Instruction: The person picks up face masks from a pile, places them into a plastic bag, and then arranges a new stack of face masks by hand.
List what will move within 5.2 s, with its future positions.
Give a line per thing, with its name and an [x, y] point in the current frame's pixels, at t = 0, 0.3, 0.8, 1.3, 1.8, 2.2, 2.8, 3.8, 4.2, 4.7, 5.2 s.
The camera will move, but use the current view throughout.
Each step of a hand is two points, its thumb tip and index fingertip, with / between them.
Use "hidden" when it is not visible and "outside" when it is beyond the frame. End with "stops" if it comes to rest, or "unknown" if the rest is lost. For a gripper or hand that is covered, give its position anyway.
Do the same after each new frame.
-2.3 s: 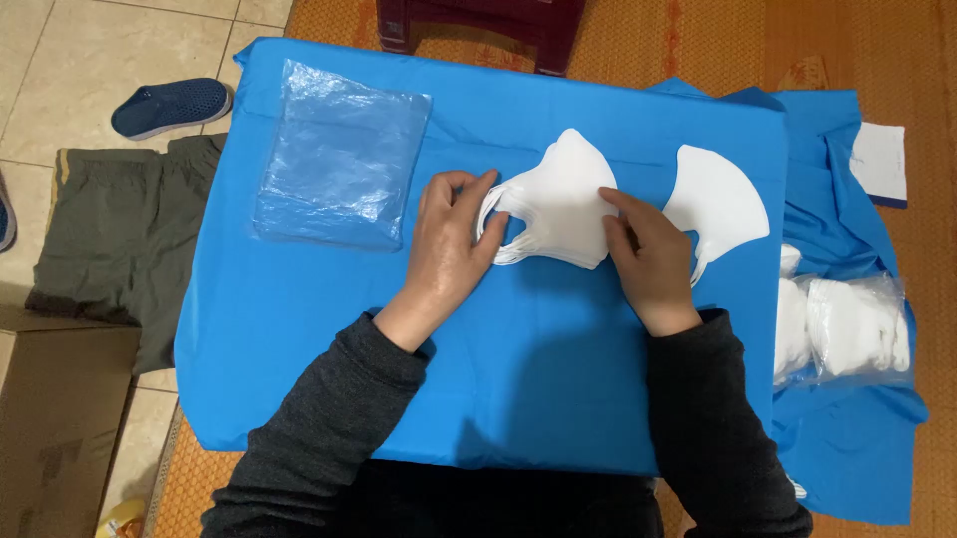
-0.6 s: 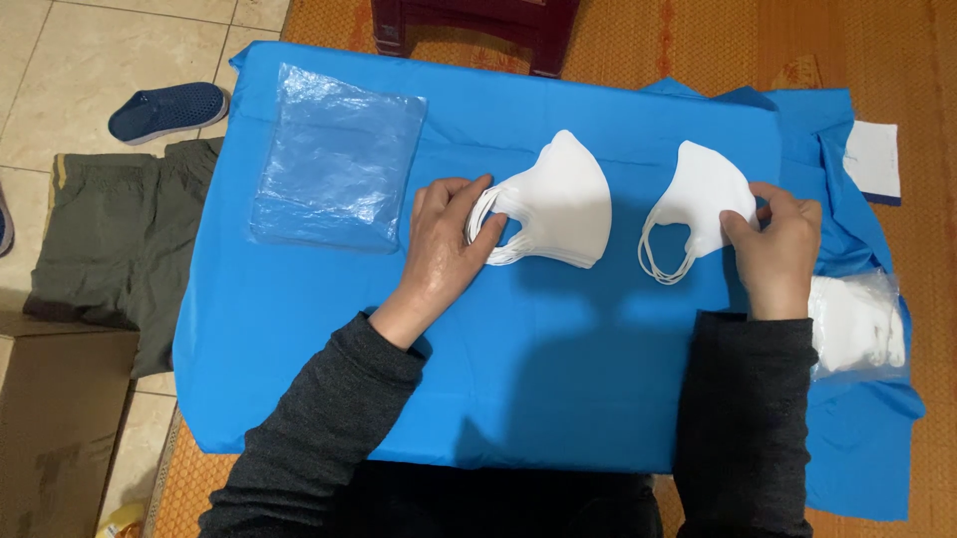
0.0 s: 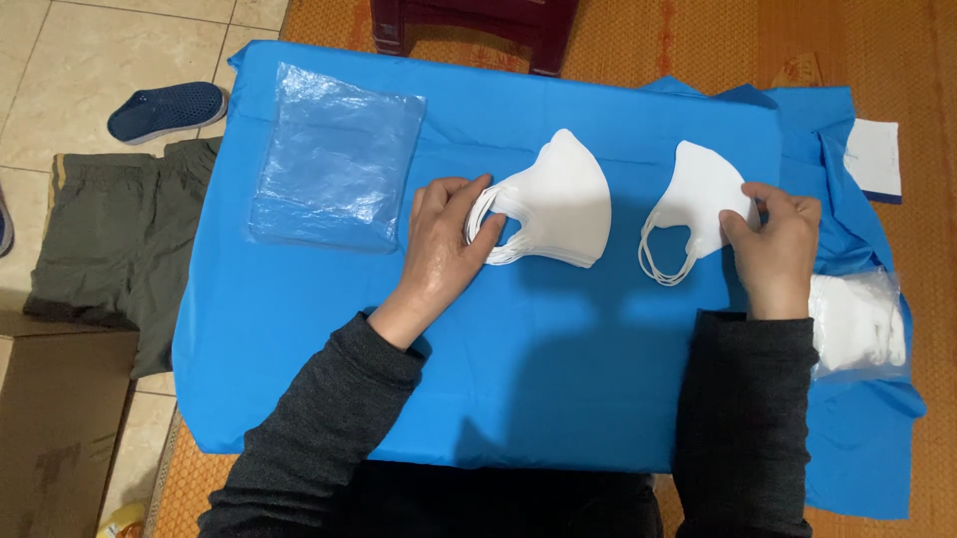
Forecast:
white face mask: [703, 197] [704, 197] [703, 196] [702, 217] [612, 207] [575, 196] [559, 201] [560, 200] hidden hidden hidden
left hand: [498, 217]/[486, 176] [498, 217]/[486, 177] [498, 219]/[486, 179] [517, 223]/[508, 179] [530, 246]/[531, 186] [492, 215]/[493, 169] [478, 223]/[492, 183] [496, 223]/[491, 180] stops
right hand: [727, 217]/[746, 187] [727, 218]/[746, 198] [735, 222]/[749, 200] [749, 240]/[728, 215] [664, 233]/[650, 210] [628, 212]/[620, 183] [604, 211]/[590, 195] [611, 212]/[599, 197] [731, 206]/[761, 165] [733, 214]/[764, 172] [737, 212]/[747, 196]

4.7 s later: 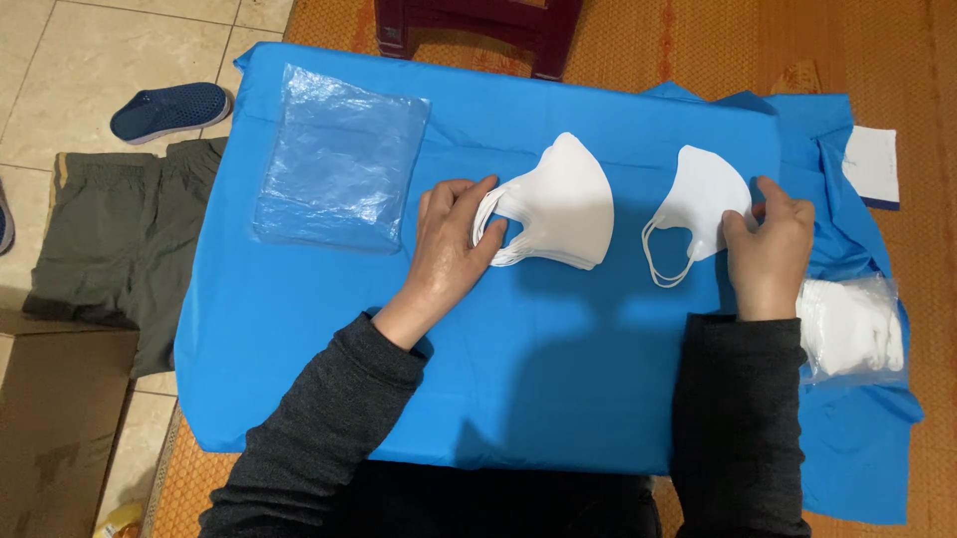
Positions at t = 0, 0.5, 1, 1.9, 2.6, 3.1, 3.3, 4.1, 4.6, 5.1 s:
stack of white face masks: [559, 208] [559, 208] [559, 208] [559, 208] [559, 208] [564, 210] [568, 211] [591, 210] [552, 212] [544, 222]
white face mask: [704, 202] [706, 201] [701, 205] [599, 193] [560, 201] hidden hidden hidden hidden hidden
left hand: [499, 222]/[491, 180] [500, 223]/[492, 179] [510, 225]/[491, 177] [513, 234]/[510, 169] [492, 214]/[490, 171] [522, 217]/[498, 168] [538, 208]/[502, 160] [551, 236]/[553, 198] [543, 245]/[530, 188] [529, 250]/[525, 193]
right hand: [733, 218]/[764, 177] [736, 216]/[746, 200] [747, 190]/[750, 186] [654, 214]/[658, 196] [607, 218]/[609, 187] [586, 224]/[615, 178] [585, 226]/[613, 178] [585, 239]/[655, 157] [563, 235]/[573, 189] [560, 238]/[575, 183]

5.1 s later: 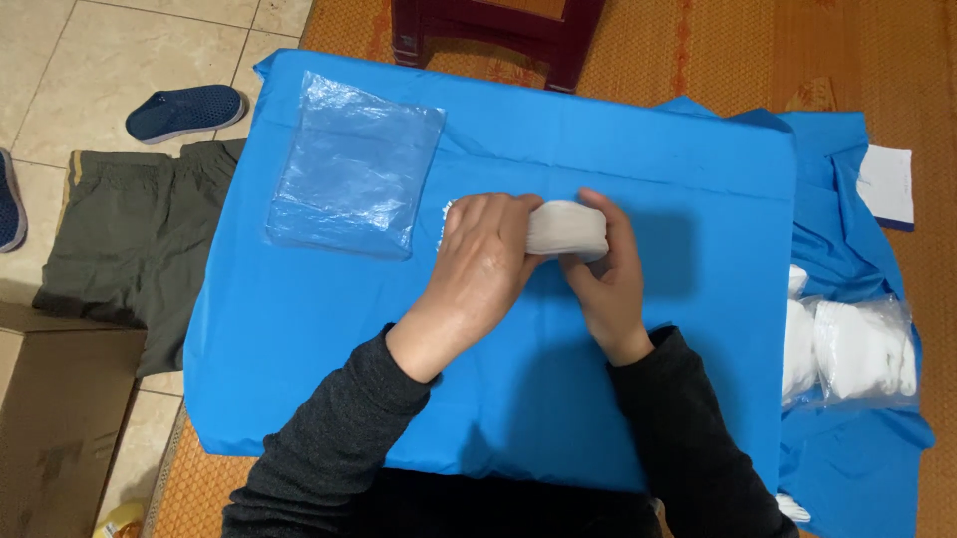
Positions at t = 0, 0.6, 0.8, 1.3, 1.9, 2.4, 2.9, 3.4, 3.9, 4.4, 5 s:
stack of white face masks: [559, 230] [557, 229] [556, 228] [561, 231] [562, 231] [540, 234] [548, 260] [546, 273] [538, 278] stops
left hand: [539, 257]/[537, 201] [536, 259]/[534, 188] [535, 262]/[534, 187] [539, 262]/[541, 190] [552, 247]/[545, 211] [535, 252]/[522, 210] [557, 275]/[537, 220] [487, 311]/[487, 264] [445, 327]/[447, 277] [331, 246]/[346, 191] [323, 213]/[328, 166]
right hand: [570, 246]/[587, 192] [563, 252]/[584, 193] [564, 250]/[631, 181] [551, 265]/[601, 186] [572, 257]/[645, 187] [609, 260]/[645, 185] [587, 271]/[605, 201] [567, 261]/[565, 217] [554, 265]/[549, 228] stops

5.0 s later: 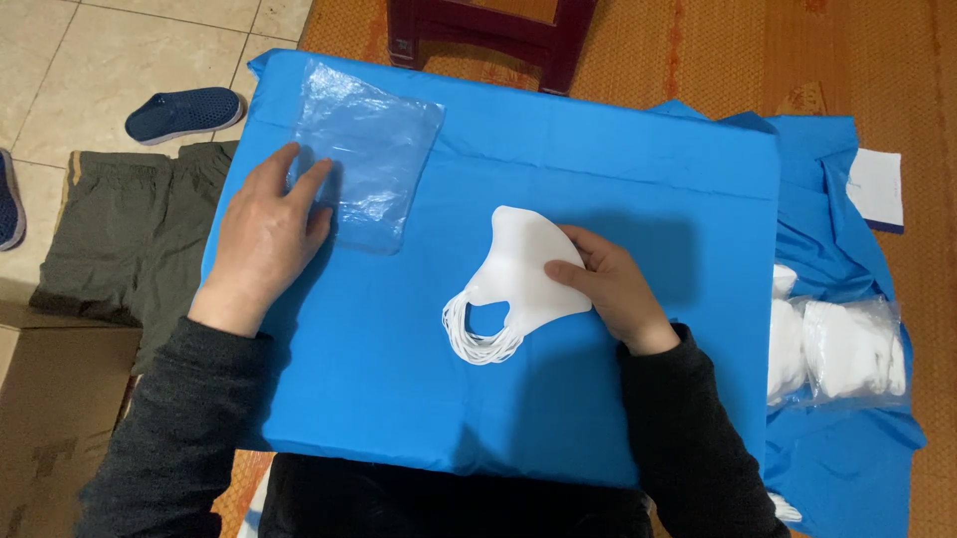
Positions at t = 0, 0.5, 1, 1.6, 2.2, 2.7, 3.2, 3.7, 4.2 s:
stack of white face masks: [526, 278] [525, 277] [526, 279] [514, 299] [509, 287] [507, 285] [507, 277] [514, 268] [506, 258]
clear plastic bag: [363, 157] [376, 154] [446, 142] [493, 178] [496, 178] [493, 173] [500, 179] [505, 172] [502, 170]
left hand: [320, 211]/[325, 165] [320, 184]/[332, 163] [410, 175]/[418, 162] [475, 220]/[471, 224] [474, 218]/[471, 210] [474, 214]/[471, 206] [480, 249]/[448, 184] [502, 260]/[447, 216] [492, 247]/[486, 232]
right hand: [544, 264]/[539, 229] [542, 264]/[538, 229] [541, 266]/[537, 229] [537, 286]/[531, 246] [541, 275]/[520, 242] [533, 275]/[511, 248] [535, 268]/[523, 238] [542, 264]/[533, 232] [540, 295]/[520, 229]

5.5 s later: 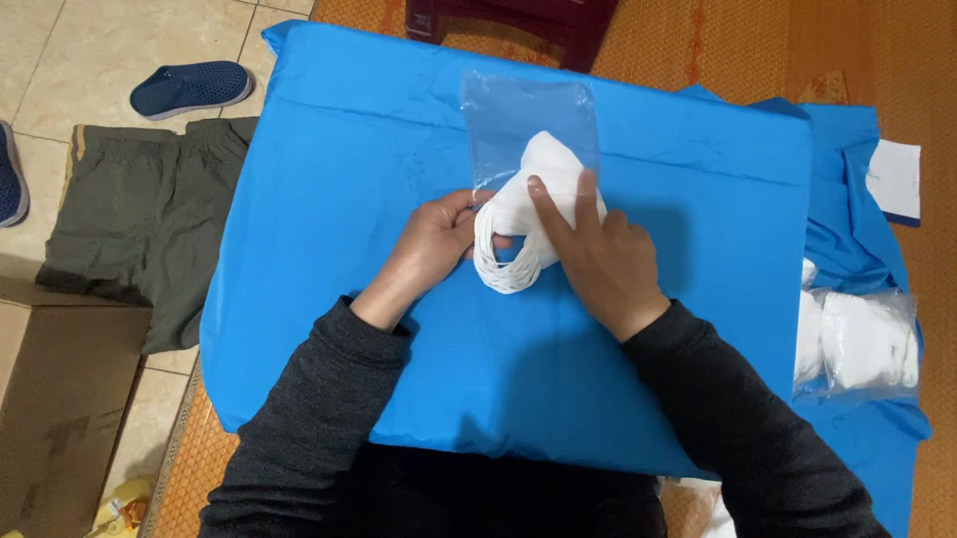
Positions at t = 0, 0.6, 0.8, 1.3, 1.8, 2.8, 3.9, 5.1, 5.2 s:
stack of white face masks: [538, 202] [544, 190] [546, 177] [531, 142] [510, 129] [532, 129] [538, 128] stops
clear plastic bag: [531, 146] [539, 133] [543, 131] [523, 141] [513, 139] [530, 135] [534, 134] [531, 146] [533, 150]
left hand: [489, 218]/[509, 197] [474, 210]/[481, 171] [475, 213]/[478, 177] [494, 235]/[503, 193] [498, 244]/[513, 216] [511, 210]/[538, 167] [515, 206]/[498, 139] [488, 193]/[494, 137] [487, 184]/[502, 136]
right hand: [584, 218]/[527, 178] [574, 213]/[516, 179] [579, 204]/[526, 159] [540, 159]/[506, 117] [521, 148]/[487, 104] [526, 205]/[538, 168] [522, 216]/[550, 169] [507, 248]/[528, 199] [498, 260]/[503, 220]

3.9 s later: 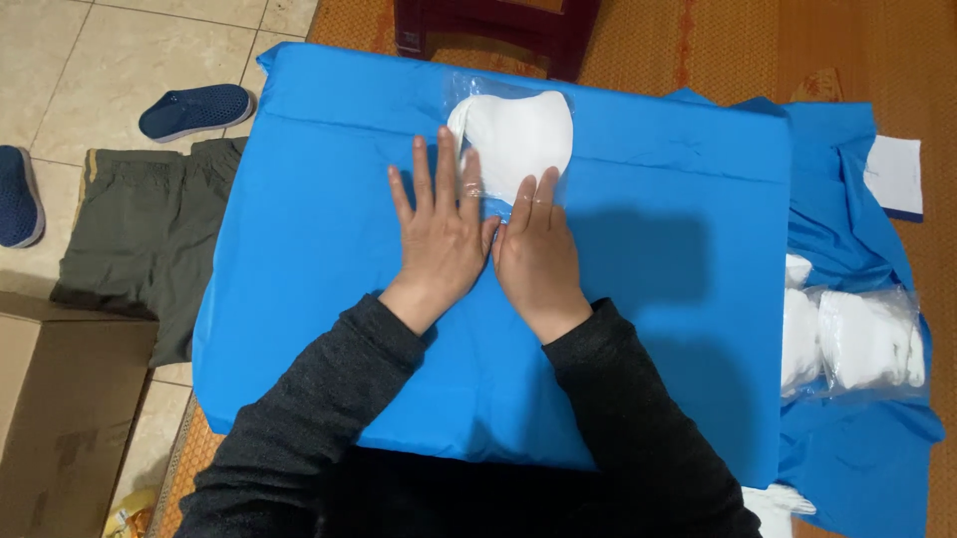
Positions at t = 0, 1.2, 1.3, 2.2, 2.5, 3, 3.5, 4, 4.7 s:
stack of white face masks: [516, 140] [517, 146] [517, 146] [523, 154] [522, 156] [523, 158] [527, 165] [511, 183] outside
clear plastic bag: [511, 146] [508, 158] [510, 161] [515, 176] [512, 176] [515, 167] [522, 165] [506, 184] outside
left hand: [497, 217]/[476, 152] [470, 205]/[472, 151] [470, 196]/[480, 150] [476, 204]/[481, 201] [482, 219]/[480, 210] [507, 259]/[484, 219] [483, 208]/[468, 201] [487, 220]/[484, 215] [533, 222]/[547, 196]
right hand: [504, 226]/[528, 180] [489, 259]/[505, 210] [479, 271]/[483, 231] [551, 274]/[526, 239] [574, 269]/[548, 233] [563, 219]/[559, 218] [559, 203]/[564, 205] [556, 209]/[555, 210] outside

